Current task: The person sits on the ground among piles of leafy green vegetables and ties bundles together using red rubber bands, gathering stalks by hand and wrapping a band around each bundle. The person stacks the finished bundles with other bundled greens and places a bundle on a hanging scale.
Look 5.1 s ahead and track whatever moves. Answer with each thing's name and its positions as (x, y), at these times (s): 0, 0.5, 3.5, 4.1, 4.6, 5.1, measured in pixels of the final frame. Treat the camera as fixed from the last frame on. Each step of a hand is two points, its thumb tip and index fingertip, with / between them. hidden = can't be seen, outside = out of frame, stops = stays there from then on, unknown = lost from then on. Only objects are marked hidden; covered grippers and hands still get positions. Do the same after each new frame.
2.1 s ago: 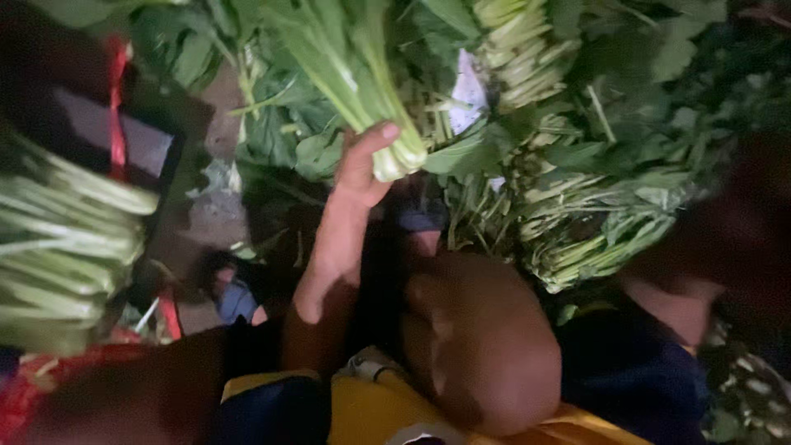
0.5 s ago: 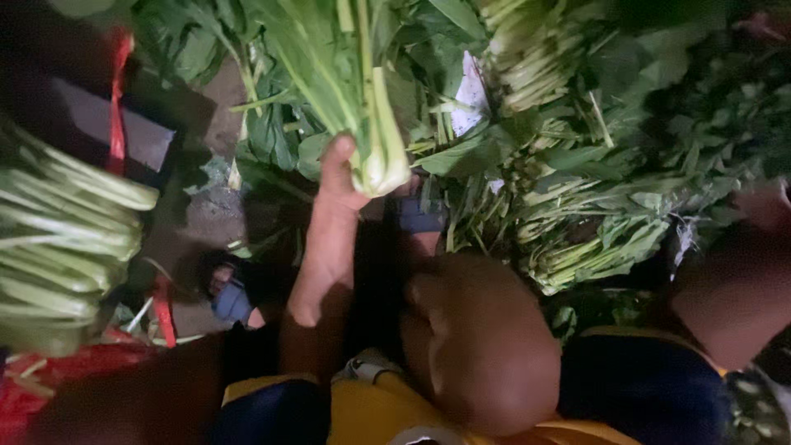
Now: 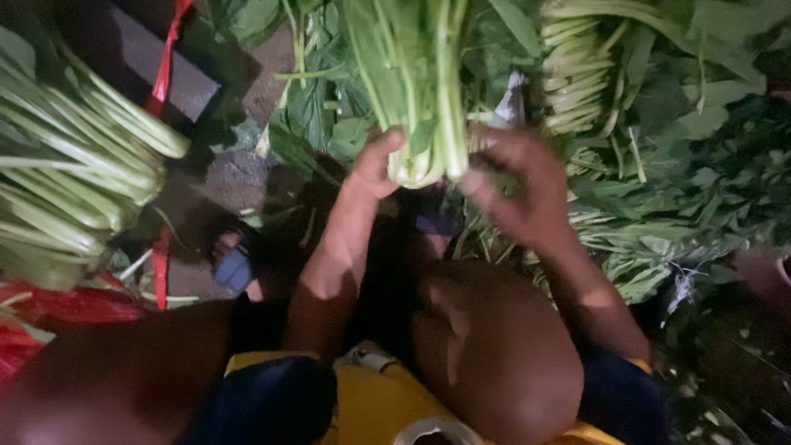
bunch of leafy greens: (414, 87) (500, 13) hidden hidden hidden hidden
left hand: (405, 123)/(444, 98) (454, 116)/(430, 28) (197, 122)/(149, 18) (442, 217)/(461, 167) (501, 158)/(512, 138) (481, 217)/(488, 191)
right hand: (466, 171)/(472, 127) (450, 100)/(445, 66) (466, 83)/(475, 53) (522, 53)/(561, 13) (622, 89)/(627, 76) (612, 239)/(658, 243)

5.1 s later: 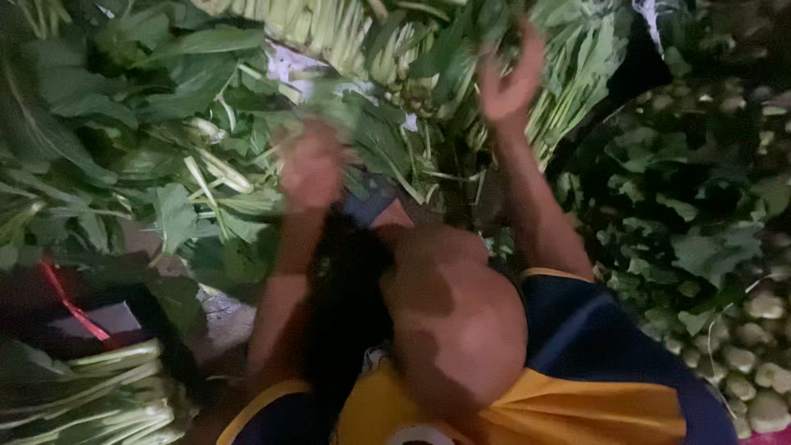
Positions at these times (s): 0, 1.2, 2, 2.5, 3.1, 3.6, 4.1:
bunch of leafy greens: hidden (557, 37) (282, 84) (153, 117) (191, 131) (152, 130) (121, 111)
left hand: (370, 147)/(355, 121) (357, 125)/(339, 89) (320, 147)/(294, 118) (195, 115)/(206, 102) (253, 132)/(252, 90) (184, 116)/(211, 105) (178, 98)/(197, 89)
right hand: (486, 40)/outside (602, 72)/(582, 67) (343, 106)/(334, 57) outside (310, 159)/(298, 134) unknown

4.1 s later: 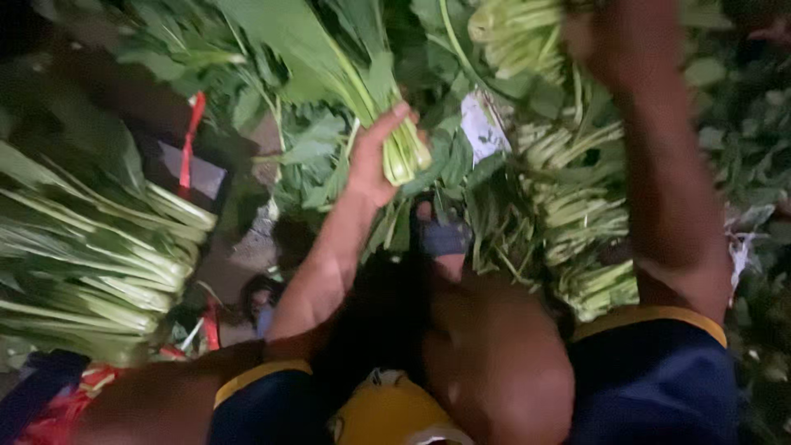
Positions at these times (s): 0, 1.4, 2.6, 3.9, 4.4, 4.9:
bunch of leafy greens: (358, 80) (367, 89) (264, 120) (349, 115) (360, 130) (370, 131)
left hand: (406, 102)/(413, 103) (393, 113)/(417, 101) (286, 162)/(307, 124) (354, 153)/(383, 137) (365, 171)/(406, 134) (360, 158)/(409, 131)
right hand: (577, 29)/outside (546, 117)/(555, 116) unknown

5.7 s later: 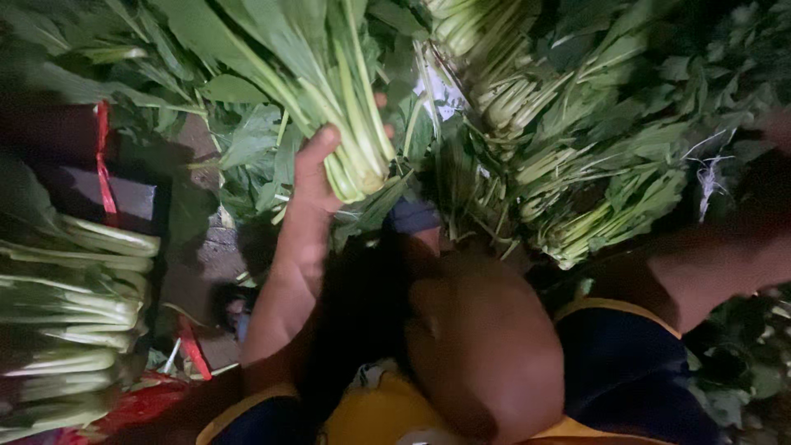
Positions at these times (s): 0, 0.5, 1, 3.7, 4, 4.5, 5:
bunch of leafy greens: (321, 99) (318, 91) (320, 5) outside outside outside hidden
left hand: (329, 131)/(368, 93) (352, 123)/(363, 98) (354, 113)/(322, 54) unknown

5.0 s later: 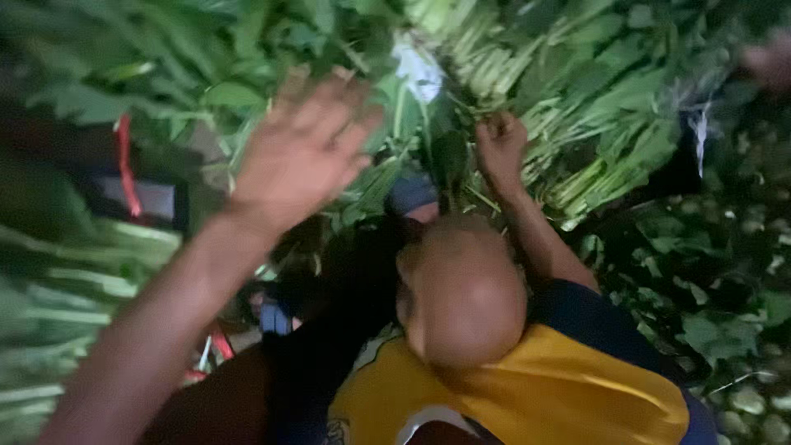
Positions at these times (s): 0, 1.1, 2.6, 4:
bunch of leafy greens: hidden (460, 23) (365, 78) (370, 78)
left hand: (372, 164)/(383, 103) (467, 44)/(461, 24) (394, 98)/(403, 84) (412, 119)/(407, 92)
right hand: (480, 116)/(491, 126) (468, 38)/(477, 43) (412, 130)/(414, 121) (488, 131)/(512, 110)

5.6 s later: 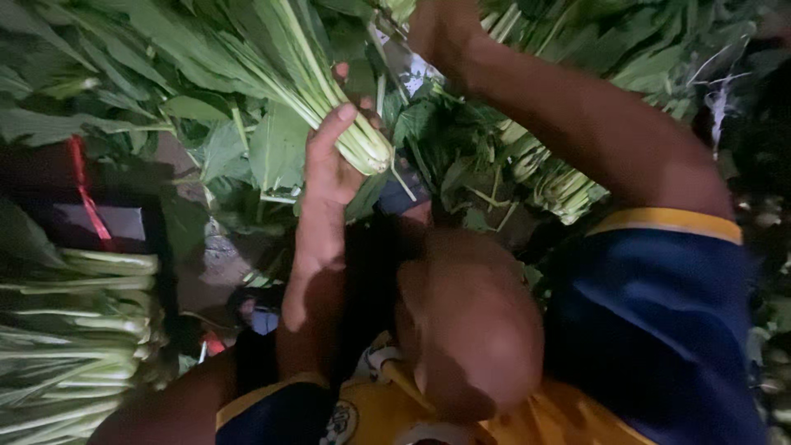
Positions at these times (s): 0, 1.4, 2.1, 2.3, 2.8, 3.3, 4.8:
bunch of leafy greens: (303, 77) (320, 53) (215, 110) (198, 116) (228, 120) (268, 107) (314, 67)
left hand: (347, 109)/(341, 66) (350, 93)/(365, 65) (289, 162)/(292, 116) (248, 169)/(209, 58) (286, 172)/(249, 44) (317, 155)/(327, 97) (363, 97)/(356, 64)
right hand: (439, 47)/(438, 28) (421, 112)/(402, 88) (344, 7)/outside (349, 108)/(330, 68) (395, 142)/(397, 135) (540, 3)/outside (705, 52)/(757, 35)

